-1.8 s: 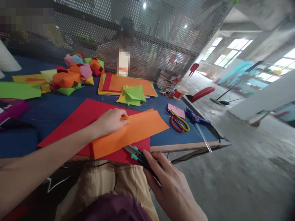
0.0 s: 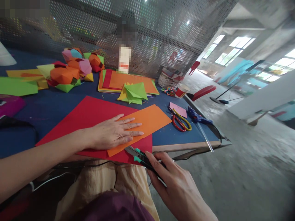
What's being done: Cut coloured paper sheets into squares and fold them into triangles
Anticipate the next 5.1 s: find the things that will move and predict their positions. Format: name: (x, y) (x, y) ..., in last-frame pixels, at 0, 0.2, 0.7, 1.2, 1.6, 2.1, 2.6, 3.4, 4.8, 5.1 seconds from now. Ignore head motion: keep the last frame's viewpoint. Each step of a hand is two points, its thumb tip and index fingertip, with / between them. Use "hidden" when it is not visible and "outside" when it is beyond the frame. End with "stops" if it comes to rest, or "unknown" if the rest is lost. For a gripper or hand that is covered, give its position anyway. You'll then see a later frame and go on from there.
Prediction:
long orange paper strip: (136, 128) (136, 128) (136, 128) (136, 128) (136, 128) (136, 127) (136, 127) (141, 119) stops
black and green utility knife: (146, 161) (145, 161) (143, 164) (142, 164) (140, 165) (139, 165) (139, 163) (147, 154) (149, 156) (149, 156)
left hand: (132, 140)/(143, 134) (132, 140)/(143, 134) (132, 141)/(143, 135) (133, 145)/(143, 135) (133, 145)/(143, 134) (133, 145)/(144, 135) (130, 141)/(137, 124) (129, 120)/(129, 108) (129, 139)/(137, 133) (128, 139)/(137, 133)
right hand: (152, 168)/(145, 154) (150, 168)/(144, 154) (150, 170)/(142, 156) (148, 171)/(140, 156) (147, 172)/(139, 157) (145, 172)/(137, 157) (146, 171)/(138, 155) (153, 161)/(147, 146) (155, 162)/(148, 149) (155, 162)/(147, 149)

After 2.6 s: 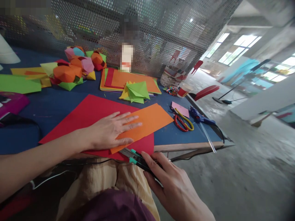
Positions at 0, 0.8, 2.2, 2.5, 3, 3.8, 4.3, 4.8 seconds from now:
long orange paper strip: (138, 126) (143, 118) (145, 120) (144, 120) hidden hidden (144, 120) (144, 120)
black and green utility knife: (141, 162) (150, 153) (152, 155) stops
left hand: (132, 140)/(139, 124) (131, 119)/(131, 107) (131, 138)/(139, 132) (130, 138)/(139, 132) unknown
right hand: (148, 170)/(140, 154) (155, 160)/(149, 145) (157, 161)/(150, 148) stops

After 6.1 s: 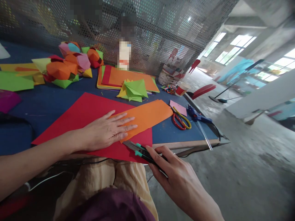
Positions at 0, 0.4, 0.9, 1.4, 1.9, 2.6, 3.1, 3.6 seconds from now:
long orange paper strip: (142, 119) (142, 119) (141, 119) (140, 118) (117, 117) (106, 120) (97, 117) (108, 119)
black and green utility knife: (147, 155) (149, 162) (181, 136) (181, 131) (178, 124) (172, 124) stops
left hand: (127, 135)/(136, 128) (127, 134)/(137, 128) (129, 130)/(124, 109) (131, 126)/(128, 110) (101, 110)/(105, 108) (91, 102)/(95, 92) (120, 141)/(121, 122) (113, 142)/(127, 136)
right hand: (152, 163)/(145, 150) (159, 168)/(149, 153) (183, 143)/(181, 131) (184, 140)/(181, 128) (179, 130)/(178, 121) (138, 148)/(135, 127) (142, 135)/(134, 126) (139, 144)/(126, 142)

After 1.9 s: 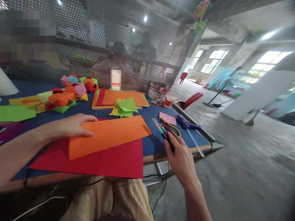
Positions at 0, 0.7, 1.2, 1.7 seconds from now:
long orange paper strip: (110, 134) (98, 138) (91, 136) (99, 137)
left hand: (94, 129)/(98, 127) (85, 123)/(89, 114) (112, 157)/(113, 138) (104, 158)/(118, 151)
right hand: (166, 140)/(165, 132) (129, 162)/(125, 142) (132, 149)/(125, 141) (128, 158)/(115, 157)

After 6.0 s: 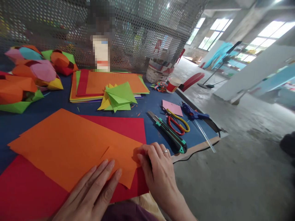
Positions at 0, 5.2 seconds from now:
left hand: (99, 196)/(118, 177) (79, 217)/(104, 188)
right hand: (141, 153)/(139, 154) (130, 161)/(123, 158)

